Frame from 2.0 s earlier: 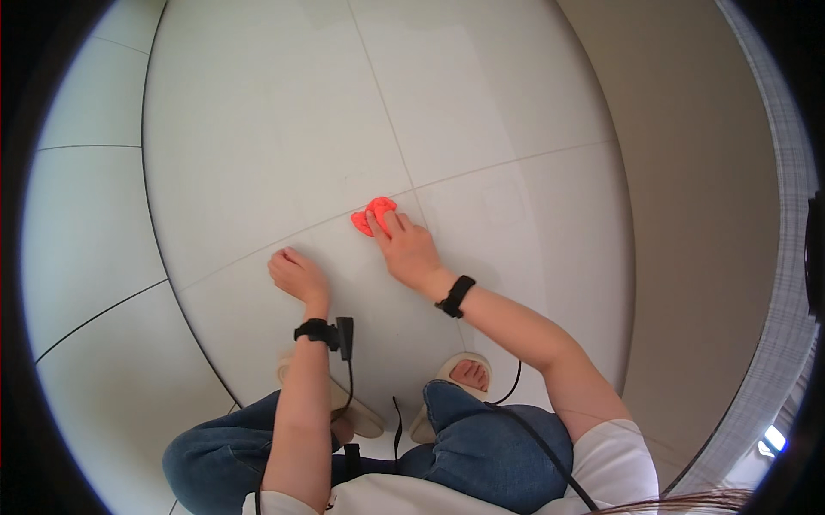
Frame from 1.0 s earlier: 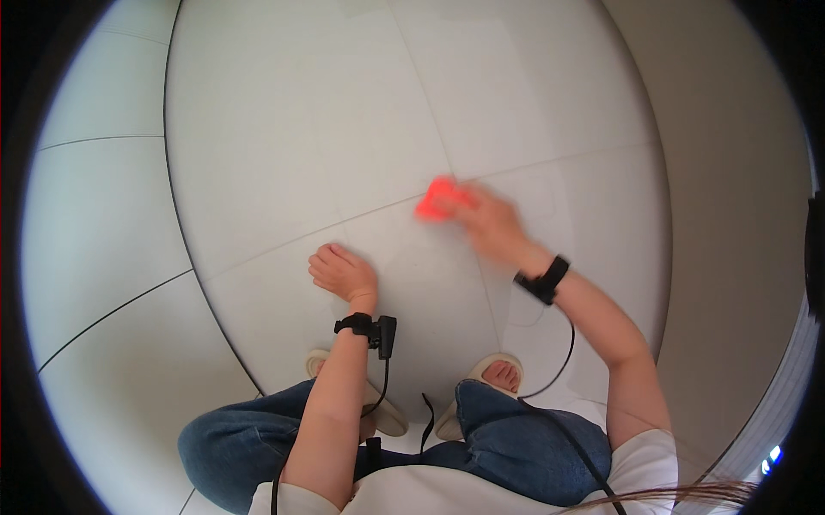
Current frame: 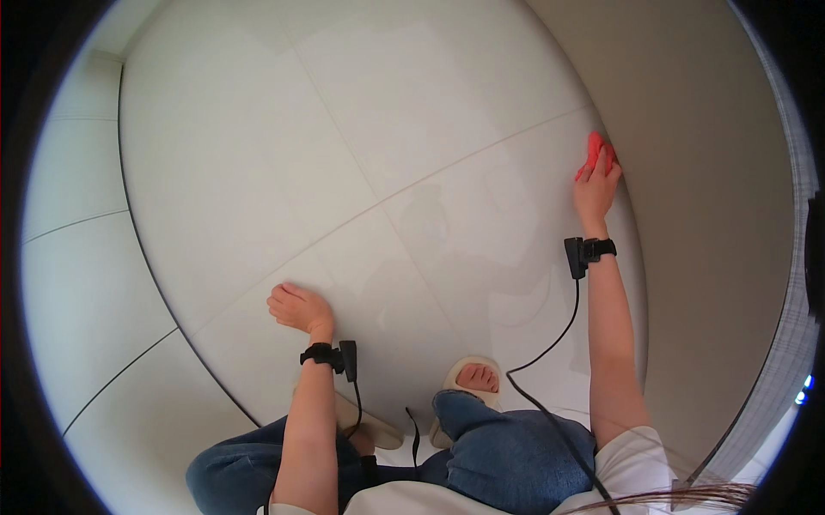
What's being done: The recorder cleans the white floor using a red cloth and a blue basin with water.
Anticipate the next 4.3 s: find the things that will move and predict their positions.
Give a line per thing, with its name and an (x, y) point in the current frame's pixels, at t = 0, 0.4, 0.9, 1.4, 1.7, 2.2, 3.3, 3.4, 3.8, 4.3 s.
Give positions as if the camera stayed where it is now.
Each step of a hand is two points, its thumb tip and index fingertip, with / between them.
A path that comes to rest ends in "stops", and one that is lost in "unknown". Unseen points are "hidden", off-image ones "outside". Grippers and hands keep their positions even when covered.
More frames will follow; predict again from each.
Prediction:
red cloth: (597, 153) (582, 103) (406, 213) (499, 118) (357, 280) (556, 126) (673, 332) (654, 282) (462, 131) (644, 398)
left hand: (287, 280)/(284, 284) (286, 282)/(284, 285) (284, 283)/(281, 286) (286, 284)/(283, 288) (286, 282)/(284, 285) (285, 284)/(283, 287) (286, 278)/(282, 281) (288, 277)/(285, 281) (280, 281)/(276, 285) (264, 285)/(259, 290)
right hand: (588, 161)/(600, 140) (580, 117)/(582, 95) (431, 223)/(409, 197) (509, 137)/(504, 104) (384, 278)/(358, 261) (565, 152)/(558, 120) (643, 311)/(650, 309) (645, 273)/(657, 263) (481, 155)/(469, 121) (613, 385)/(626, 379)

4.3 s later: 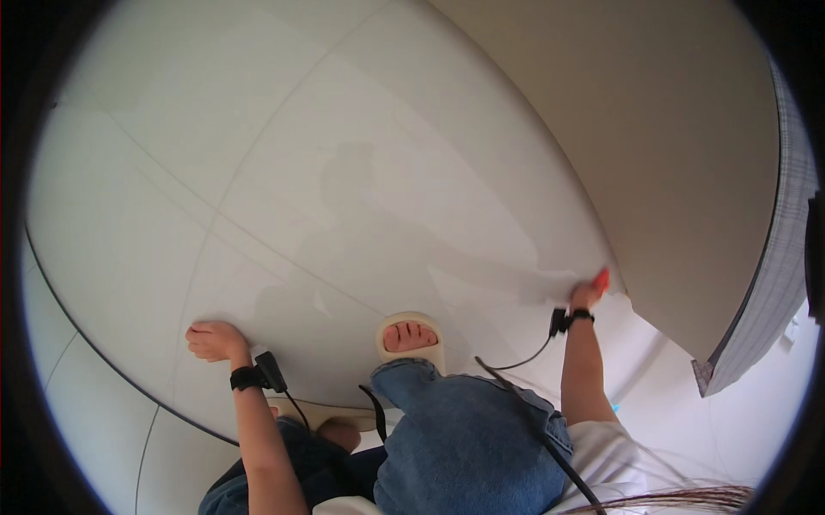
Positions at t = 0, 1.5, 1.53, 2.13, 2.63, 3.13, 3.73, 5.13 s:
red cloth: (602, 279) (264, 169) (254, 210) (141, 141) (268, 319) (160, 353) (105, 315) (268, 361)
left hand: (181, 336)/(182, 341) (201, 328)/(204, 330) (202, 326)/(205, 327) (215, 371)/(218, 364) (284, 392)/(288, 391) (269, 386)/(271, 384) (285, 391)/(286, 391) (276, 396)/(279, 395)
right hand: (562, 276)/(574, 266) (294, 162)/(267, 141) (281, 209)/(255, 194) (154, 139)/(131, 145) (268, 292)/(261, 319) (164, 334)/(154, 352) (115, 313)/(104, 324) (257, 336)/(265, 366)

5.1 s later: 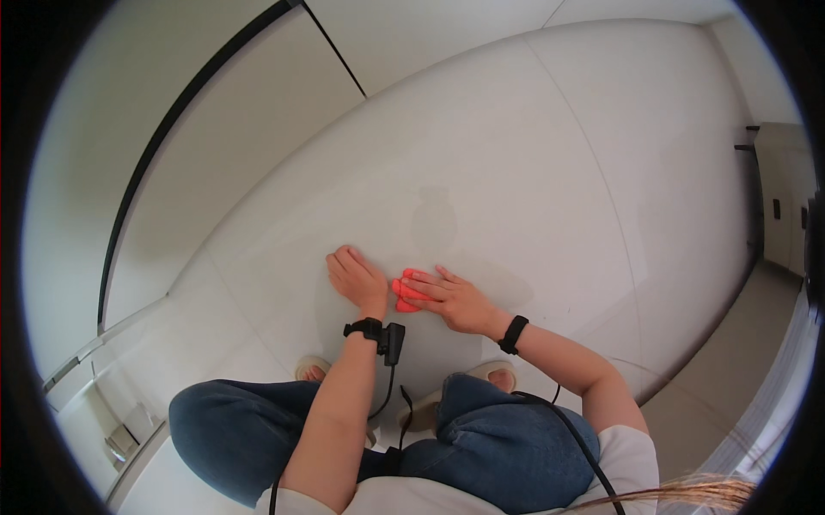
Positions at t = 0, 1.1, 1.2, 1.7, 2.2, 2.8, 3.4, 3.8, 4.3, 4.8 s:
red cloth: (409, 290) (424, 167) (469, 103) (324, 210) (461, 209) (397, 270) (639, 305) (458, 297) (596, 211) (498, 274)
left hand: (355, 246)/(352, 245) (270, 252)/(279, 252) (272, 250)/(283, 250) (269, 264)/(282, 264) (307, 218)/(319, 223) (338, 210)/(345, 216) (383, 211)/(381, 213) (381, 210)/(380, 210) (374, 210)/(373, 209) (383, 213)/(382, 209)
right hand: (440, 296)/(407, 284) (454, 186)/(423, 166) (481, 126)/(459, 99) (359, 204)/(317, 213) (497, 229)/(468, 214) (434, 269)/(399, 268) (630, 310)/(647, 291) (489, 317)/(463, 291) (587, 239)/(589, 205) (516, 306)/(508, 275)

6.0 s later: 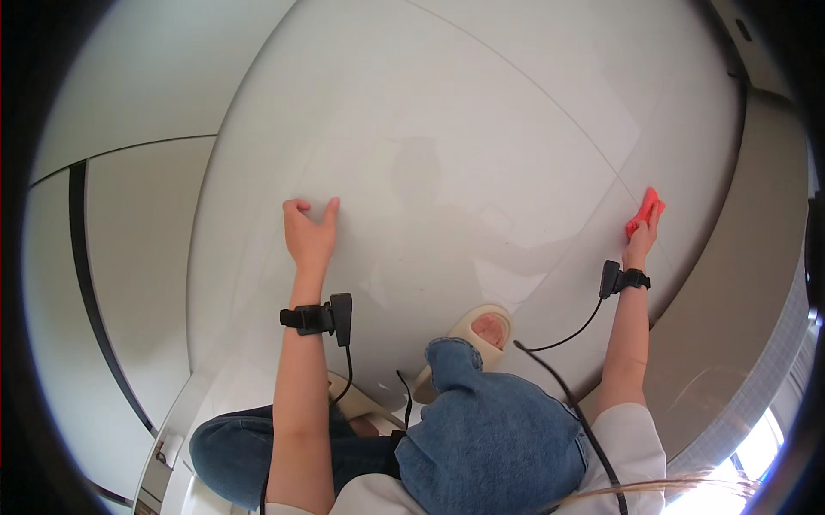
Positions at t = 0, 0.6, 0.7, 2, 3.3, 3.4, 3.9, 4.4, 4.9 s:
red cloth: (647, 211) (414, 244) (434, 226) (425, 251) (340, 238) (352, 300) (407, 143) (382, 344) (551, 148)
left hand: (335, 198)/(306, 205) (329, 208)/(317, 204) (327, 209)/(320, 204) (314, 229)/(305, 217) (303, 223)/(289, 211) (302, 224)/(287, 213) (292, 223)/(287, 217) (289, 220)/(287, 216) (354, 221)/(353, 219)
right hand: (636, 214)/(652, 190) (448, 259)/(418, 238) (458, 249)/(433, 224) (440, 276)/(419, 246) (371, 235)/(339, 238) (377, 291)/(351, 305) (433, 154)/(404, 137) (406, 337)/(392, 349) (560, 162)/(553, 136)

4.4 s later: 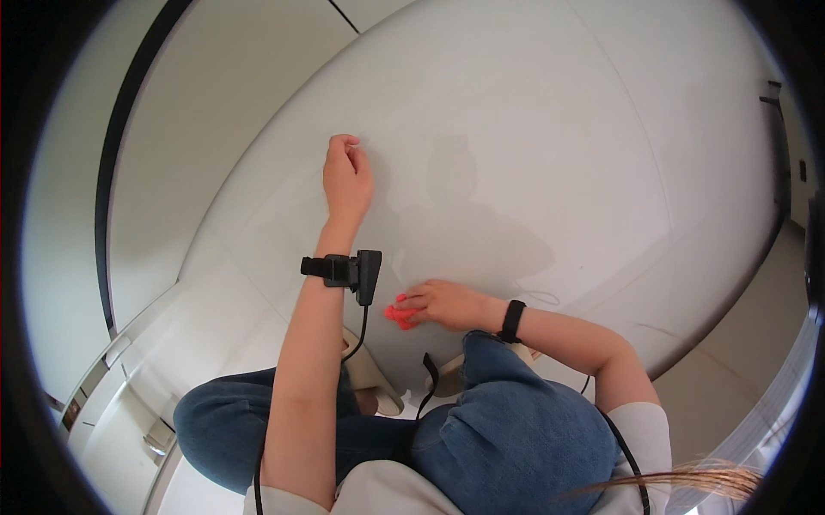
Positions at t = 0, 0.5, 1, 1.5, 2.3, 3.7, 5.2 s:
red cloth: (402, 310) (633, 185) (469, 259) (654, 206) (442, 298) (688, 213) (444, 316)
left hand: (359, 144)/(356, 140) (431, 173)/(430, 171) (423, 178)/(428, 168) (414, 181)/(419, 167) (425, 142)/(425, 136) (432, 164)/(425, 163) (434, 134)/(423, 130)
right hand: (430, 311)/(411, 320) (635, 201)/(639, 176) (498, 279)/(464, 263) (652, 218)/(657, 191) (461, 321)/(439, 302) (680, 225)/(691, 203) (445, 338)/(442, 319)

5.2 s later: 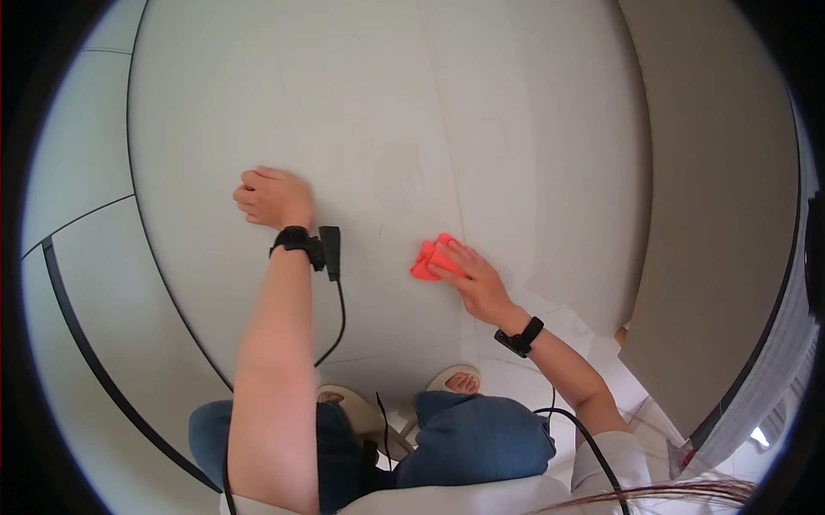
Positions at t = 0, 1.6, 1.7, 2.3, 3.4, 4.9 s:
red cloth: (437, 257) (324, 239) (325, 240) (281, 180) (389, 319) (373, 314)
left hand: (261, 165)/(255, 173) (288, 269)/(284, 264) (286, 270)/(282, 264) (279, 280)/(276, 276) (281, 278)/(278, 275) (273, 274)/(271, 269)
right hand: (465, 274)/(435, 262) (351, 238)/(325, 222) (353, 237)/(327, 220) (315, 177)/(277, 190) (421, 323)/(388, 320) (390, 330)/(366, 313)

